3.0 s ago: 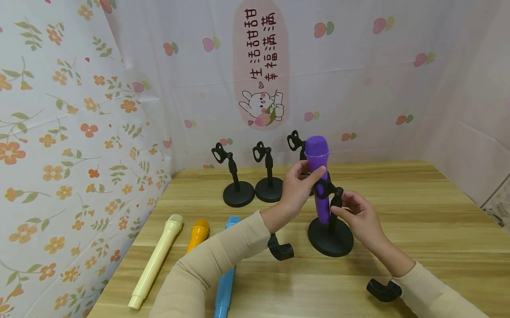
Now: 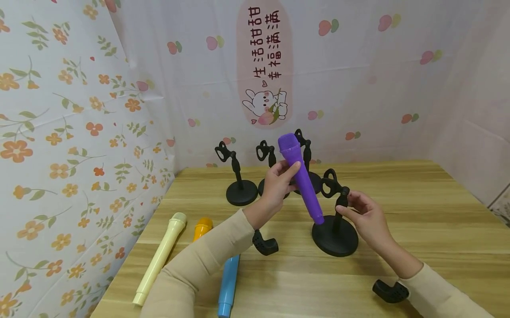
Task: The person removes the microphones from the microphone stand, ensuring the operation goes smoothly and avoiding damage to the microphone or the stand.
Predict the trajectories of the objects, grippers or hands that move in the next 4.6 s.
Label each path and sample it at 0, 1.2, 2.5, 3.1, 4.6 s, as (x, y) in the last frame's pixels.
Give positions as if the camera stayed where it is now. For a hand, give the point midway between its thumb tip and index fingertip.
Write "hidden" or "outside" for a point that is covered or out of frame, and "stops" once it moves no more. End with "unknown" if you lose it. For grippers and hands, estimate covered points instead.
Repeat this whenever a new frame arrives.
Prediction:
purple microphone: (303, 179) (297, 190) (288, 208) (285, 220) (283, 246)
black microphone stand: (338, 218) (338, 218) (340, 215) (343, 206) (355, 173)
left hand: (302, 162) (297, 178) (288, 191) (285, 201) (286, 225)
right hand: (343, 203) (344, 204) (346, 200) (349, 191) (361, 156)

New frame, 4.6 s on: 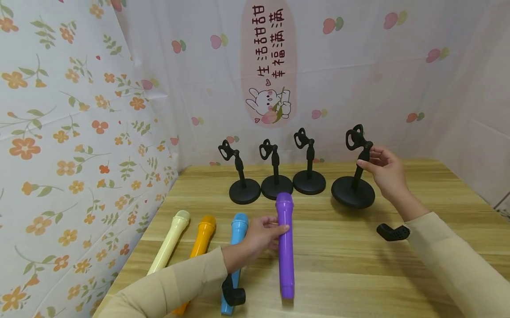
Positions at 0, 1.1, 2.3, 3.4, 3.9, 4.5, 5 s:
purple microphone: (285, 245) (284, 259) (283, 263) stops
black microphone stand: (359, 172) (358, 163) (353, 162) (350, 164) stops
left hand: (289, 224) (288, 240) (288, 246) stops
right hand: (364, 155) (363, 145) (358, 146) stops

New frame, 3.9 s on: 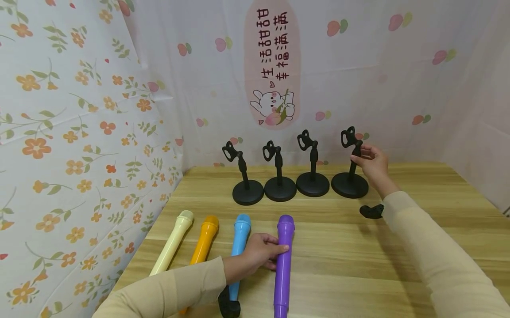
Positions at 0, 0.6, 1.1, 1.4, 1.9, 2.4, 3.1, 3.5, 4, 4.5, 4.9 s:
left hand: (287, 247) (288, 246) (287, 246) (285, 244) (280, 232) (277, 218) (263, 191) (255, 185) (249, 186) (247, 191) (247, 194)
right hand: (357, 151) (358, 152) (359, 151) (360, 150) (363, 154) (362, 164) (353, 178) (346, 185) (341, 190) (340, 194) unknown

